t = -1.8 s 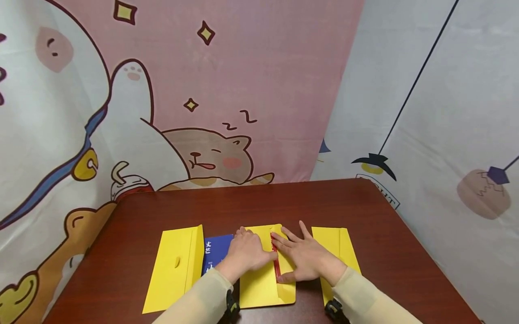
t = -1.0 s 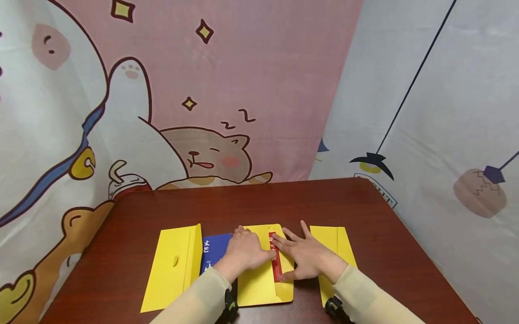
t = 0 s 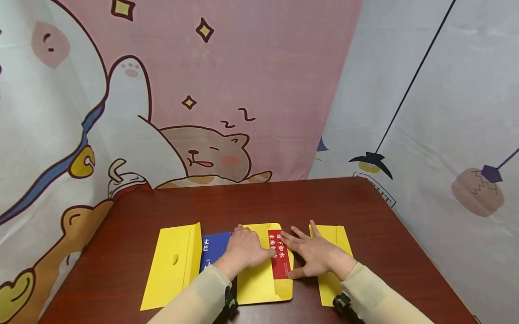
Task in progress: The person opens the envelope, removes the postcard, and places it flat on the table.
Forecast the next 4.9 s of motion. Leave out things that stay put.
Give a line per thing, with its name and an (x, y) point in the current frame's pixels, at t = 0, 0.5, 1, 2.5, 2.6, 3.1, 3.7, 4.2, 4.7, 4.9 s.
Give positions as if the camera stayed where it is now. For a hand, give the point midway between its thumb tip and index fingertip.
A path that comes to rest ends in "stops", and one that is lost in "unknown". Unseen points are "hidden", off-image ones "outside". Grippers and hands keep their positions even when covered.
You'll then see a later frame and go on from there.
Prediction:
red postcard: (279, 255) (281, 254) hidden (282, 252) (283, 252) (285, 250) (292, 248) (299, 242) (305, 240) (307, 240)

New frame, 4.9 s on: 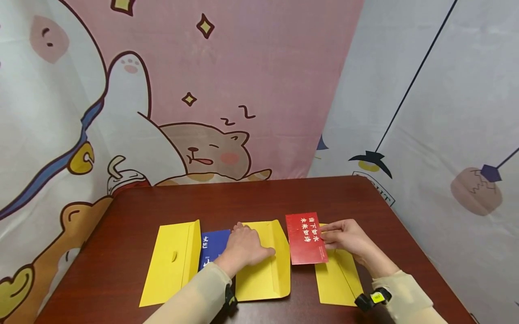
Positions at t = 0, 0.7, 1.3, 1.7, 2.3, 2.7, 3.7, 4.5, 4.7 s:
red postcard: (307, 238) (304, 246) (301, 250) (300, 250) (299, 252) (299, 254) (293, 242) stops
left hand: (268, 243) (268, 243) (268, 244) (268, 244) (268, 246) (267, 244) (322, 252) (340, 264) (341, 264)
right hand: (325, 233) (323, 239) (319, 244) (319, 245) (323, 239) (335, 233) (341, 250) (344, 262) (346, 263)

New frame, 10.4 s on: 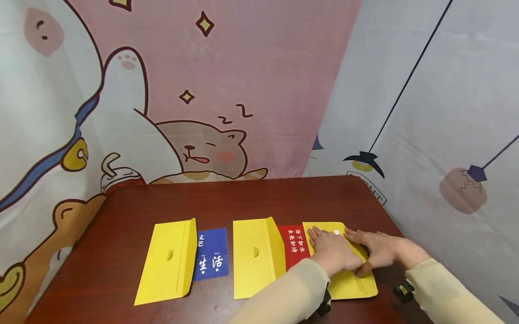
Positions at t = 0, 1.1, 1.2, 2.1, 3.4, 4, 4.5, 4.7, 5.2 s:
white postcard: (337, 232) hidden hidden hidden (346, 247) (347, 252) (346, 252) (347, 253) hidden
left hand: (355, 248) (359, 247) (359, 247) (359, 246) (357, 249) (355, 251) (346, 249) (344, 245) (353, 246)

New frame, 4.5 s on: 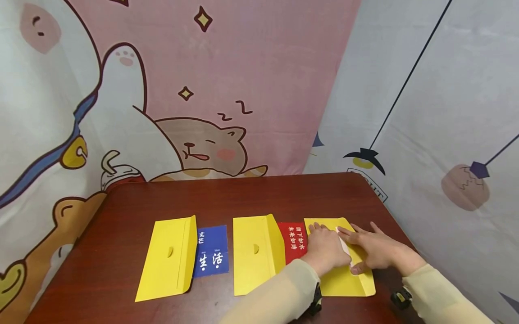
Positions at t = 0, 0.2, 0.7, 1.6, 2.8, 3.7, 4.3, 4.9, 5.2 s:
white postcard: (346, 249) (347, 251) hidden hidden (355, 260) (355, 253) (357, 253) stops
left hand: (347, 246) (344, 243) (353, 244) stops
right hand: (350, 254) (351, 254) (350, 256) (350, 255) (355, 256) (362, 255) (366, 255) (365, 253) (361, 239)

